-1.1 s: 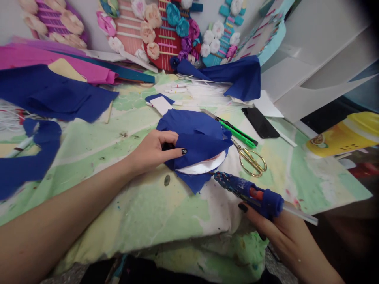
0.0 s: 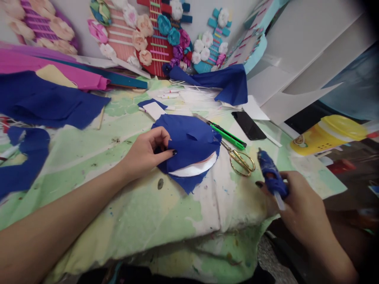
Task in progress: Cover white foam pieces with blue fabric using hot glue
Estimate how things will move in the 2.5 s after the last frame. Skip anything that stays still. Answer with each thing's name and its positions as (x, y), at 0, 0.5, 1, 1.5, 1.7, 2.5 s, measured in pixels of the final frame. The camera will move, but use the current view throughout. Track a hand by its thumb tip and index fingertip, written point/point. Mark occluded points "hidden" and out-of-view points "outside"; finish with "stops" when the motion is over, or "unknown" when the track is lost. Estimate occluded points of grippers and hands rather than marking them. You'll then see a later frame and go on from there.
blue fabric wrapping a white foam piece: (188, 148) (187, 147) (184, 140) stops
left hand: (176, 152)/(171, 146) (173, 151)/(174, 155) (175, 153)/(179, 157) (177, 170)/(179, 157) (181, 168)/(181, 157) (189, 167)/(180, 169)
right hand: (264, 188)/(273, 183) (235, 194)/(232, 181) (190, 171)/(191, 176) (191, 165)/(194, 171) (190, 164)/(194, 171) (202, 170)/(201, 172)

